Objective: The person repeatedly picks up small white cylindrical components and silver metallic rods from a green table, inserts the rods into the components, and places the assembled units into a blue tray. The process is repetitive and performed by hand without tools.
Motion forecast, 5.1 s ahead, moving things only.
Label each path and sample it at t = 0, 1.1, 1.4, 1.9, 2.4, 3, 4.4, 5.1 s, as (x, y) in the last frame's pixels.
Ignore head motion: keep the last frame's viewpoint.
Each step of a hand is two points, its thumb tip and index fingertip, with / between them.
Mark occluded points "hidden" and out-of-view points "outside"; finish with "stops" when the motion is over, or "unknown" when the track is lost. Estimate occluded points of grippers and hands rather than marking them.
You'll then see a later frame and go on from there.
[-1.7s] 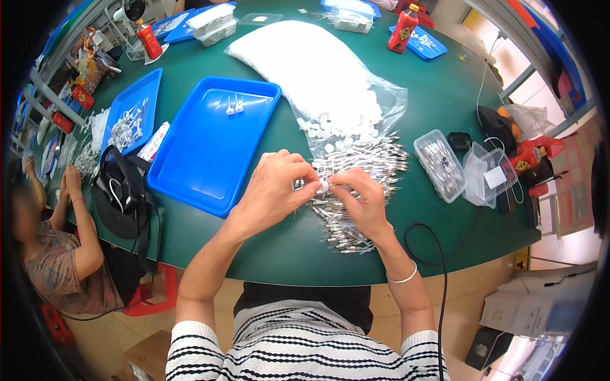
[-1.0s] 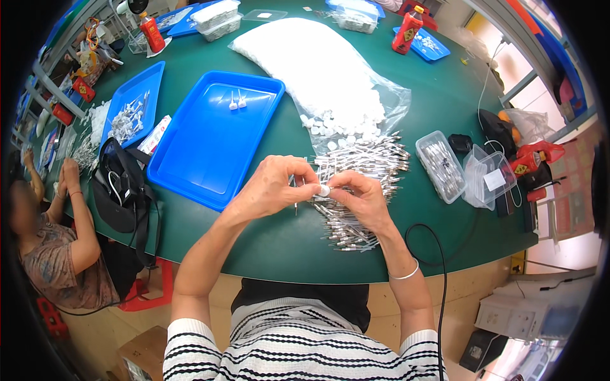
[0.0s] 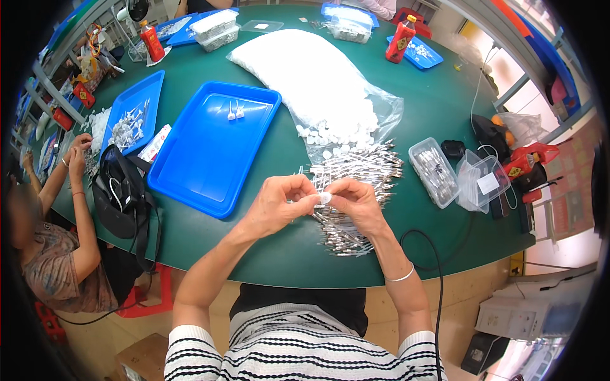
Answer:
white cap with metal rod fitted: (325, 198) (326, 191) (327, 192) (326, 195) (327, 195) (321, 201) (163, 202) (147, 189)
left hand: (318, 200)/(313, 202) (318, 190)/(314, 193) (318, 191)/(318, 194) (317, 193)/(319, 197) (298, 186)/(317, 203) (312, 201)/(318, 206) (175, 205)/(167, 194) (160, 189)/(155, 182)
right hand: (329, 201)/(327, 194) (331, 196)/(331, 187) (330, 197)/(331, 189) (329, 199)/(328, 192) (329, 200)/(327, 192) (325, 206)/(324, 199) (177, 207)/(172, 198) (283, 254)/(276, 244)

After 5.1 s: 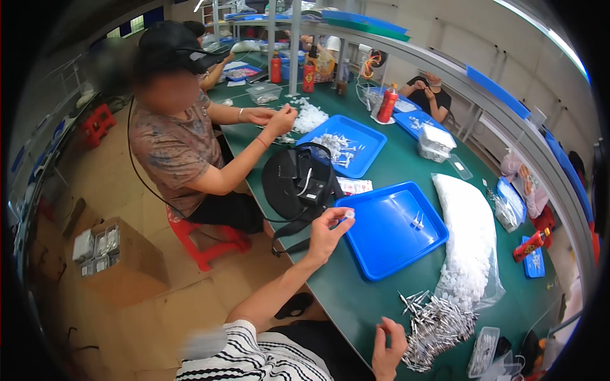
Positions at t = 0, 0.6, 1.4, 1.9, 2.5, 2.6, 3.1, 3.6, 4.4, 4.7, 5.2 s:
white cap with metal rod fitted: (349, 213) (399, 217) stops
silver metal rod: hidden hidden hidden (394, 378) (392, 370) (395, 371) hidden hidden hidden hidden (436, 380)
left hand: (352, 221)/(351, 213) (399, 220)/(400, 214) (400, 238)/(412, 224) (445, 288)/(448, 287) (401, 334)/(412, 334) (406, 328)/(416, 327) (421, 345)/(436, 346) unknown
right hand: (382, 329)/(385, 320) (409, 357)/(419, 349) (413, 355)/(418, 352) (415, 359)/(423, 354) (390, 376)/(396, 377) (395, 379)/(399, 380) (424, 373)/(429, 374) (432, 373)/(431, 371) (431, 354)/(439, 350) (425, 374)/(433, 373) (435, 379)/(438, 377)

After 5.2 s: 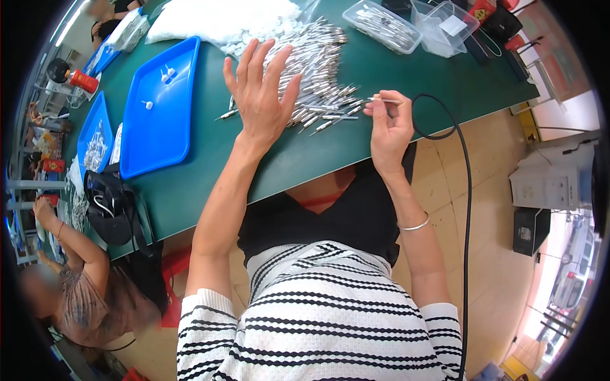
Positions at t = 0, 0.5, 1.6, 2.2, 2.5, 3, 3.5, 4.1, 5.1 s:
silver metal rod: (384, 100) (389, 102) (333, 34) (308, 35) (289, 38) (280, 48) (283, 49) stops
left hand: (297, 76)/(292, 50) (293, 69)/(287, 44) (247, 64)/(247, 60) (255, 60)/(251, 57) (255, 59)/(253, 52) (260, 63)/(267, 56) (263, 63)/(266, 64) stops
right hand: (379, 101)/(380, 95) (386, 104)/(387, 97) (335, 30)/(332, 30) (305, 33)/(303, 33) (291, 35)/(288, 34) (282, 49)/(278, 44) (285, 51)/(281, 45) (281, 56)/(279, 48) (283, 57)/(280, 49)

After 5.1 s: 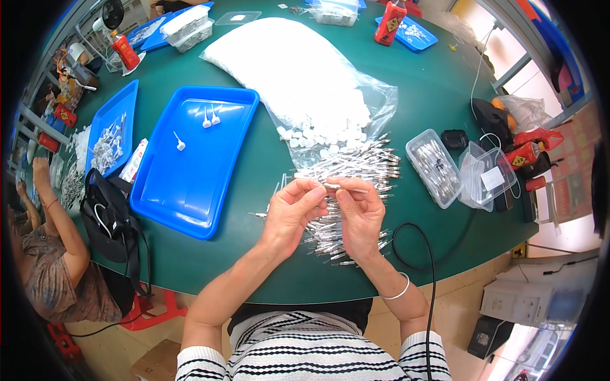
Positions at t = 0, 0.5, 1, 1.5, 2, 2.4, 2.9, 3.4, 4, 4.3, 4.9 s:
silver metal rod: (341, 188) (341, 187) (341, 188) (342, 188) (356, 186) (350, 194) (353, 190) (352, 189) (352, 192) stops

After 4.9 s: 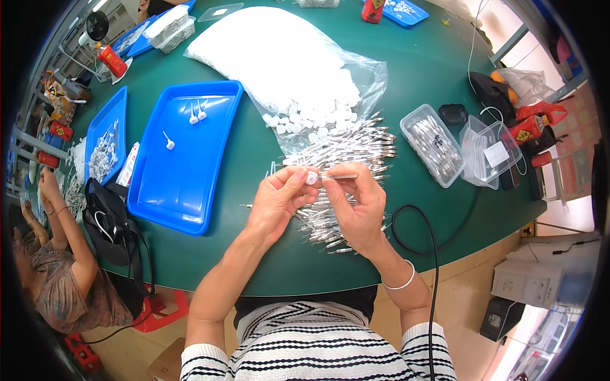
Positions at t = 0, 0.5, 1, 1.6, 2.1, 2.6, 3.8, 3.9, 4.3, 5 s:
silver metal rod: (336, 177) (335, 178) (335, 177) (335, 178) (332, 177) (330, 176) (334, 175) (336, 174) (343, 164) (336, 167)
left hand: (301, 169)/(314, 172) (301, 169)/(314, 173) (300, 169)/(314, 174) (301, 169)/(314, 175) (302, 170)/(313, 175) (305, 172)/(312, 180) (302, 170)/(312, 176) (302, 170)/(314, 173) (311, 177)/(314, 171) (308, 176)/(308, 173)
right hand: (328, 180)/(333, 172) (327, 181)/(331, 173) (326, 180)/(332, 172) (324, 181)/(330, 174) (324, 181)/(330, 174) (324, 181)/(328, 174) (326, 179)/(333, 172) (329, 177)/(336, 170) (339, 166)/(339, 163) (334, 169)/(334, 164)

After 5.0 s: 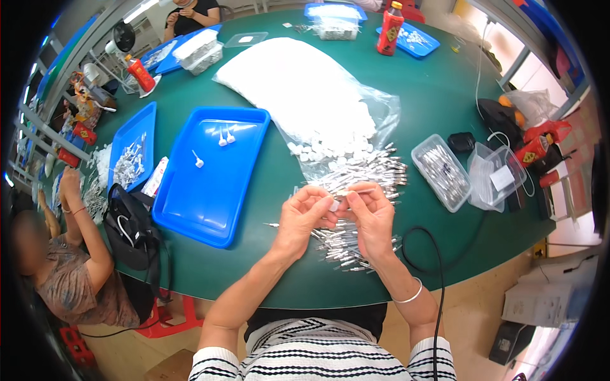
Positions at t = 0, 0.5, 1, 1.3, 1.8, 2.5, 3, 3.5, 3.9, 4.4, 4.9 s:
left hand: (330, 199)/(330, 197) (331, 198)/(333, 195) (331, 198)/(333, 194) (331, 200)/(331, 193) (330, 199)/(330, 194) (330, 199)/(329, 195) (329, 199)/(328, 195) (323, 193)/(327, 190) (319, 189)/(330, 190) stops

